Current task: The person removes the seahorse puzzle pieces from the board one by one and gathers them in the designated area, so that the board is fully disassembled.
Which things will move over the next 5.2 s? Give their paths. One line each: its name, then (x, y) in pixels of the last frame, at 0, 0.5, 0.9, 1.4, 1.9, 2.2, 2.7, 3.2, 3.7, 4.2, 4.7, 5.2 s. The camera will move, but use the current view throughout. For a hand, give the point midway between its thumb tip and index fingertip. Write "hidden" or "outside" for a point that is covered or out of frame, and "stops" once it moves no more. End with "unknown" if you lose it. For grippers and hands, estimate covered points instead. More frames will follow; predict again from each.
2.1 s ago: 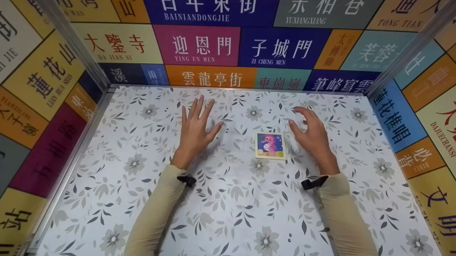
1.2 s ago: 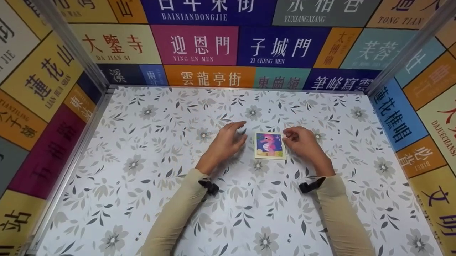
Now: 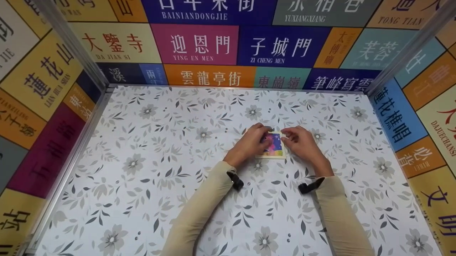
left hand: (276, 133) (279, 134) (283, 135) (283, 135) (284, 139) (283, 137) (284, 137) (284, 136) (285, 136) (282, 138) stops

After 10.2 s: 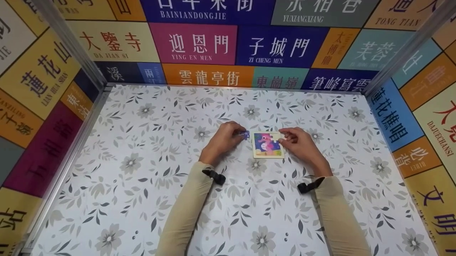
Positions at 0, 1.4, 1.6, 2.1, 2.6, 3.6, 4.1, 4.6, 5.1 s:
left hand: (249, 131) (250, 131) (250, 131) (264, 134) (274, 135) stops

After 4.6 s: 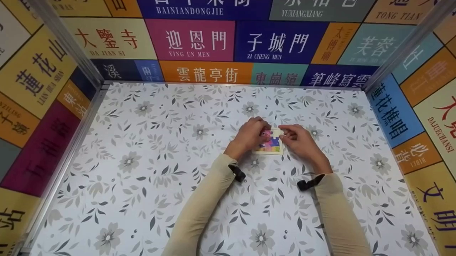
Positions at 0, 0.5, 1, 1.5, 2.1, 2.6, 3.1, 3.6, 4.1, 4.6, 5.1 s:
pink seahorse head puzzle piece: (266, 133) (267, 133) (266, 132) (264, 131) (242, 128) (236, 130) (238, 132) (238, 132) hidden hidden hidden
left hand: (273, 130) (273, 129) (272, 129) (269, 128) (245, 124) (239, 126) (241, 128) (242, 128) (257, 127) (266, 133) (266, 133)

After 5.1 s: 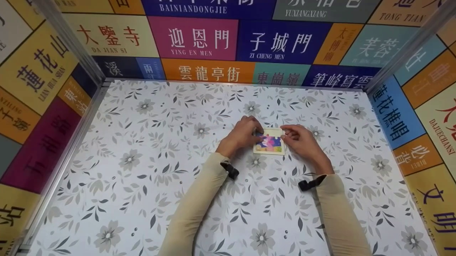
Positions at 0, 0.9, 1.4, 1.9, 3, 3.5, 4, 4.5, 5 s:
teal and blue corner puzzle piece: (259, 133) (257, 132) (253, 129) (239, 128) (229, 128) stops
left hand: (267, 133) (264, 129) (260, 127) (243, 124) (229, 125) (230, 126) (230, 126) (245, 127) (267, 133)

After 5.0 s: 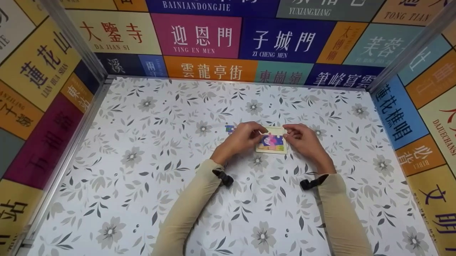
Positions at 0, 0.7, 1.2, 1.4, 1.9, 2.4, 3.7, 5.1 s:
dark blue edge puzzle piece: (279, 141) (279, 141) (279, 141) (279, 141) (279, 141) (279, 141) (280, 140) (248, 137)
left hand: (269, 132) (281, 135) (281, 135) (282, 136) (282, 136) (281, 136) (283, 136) (253, 135)

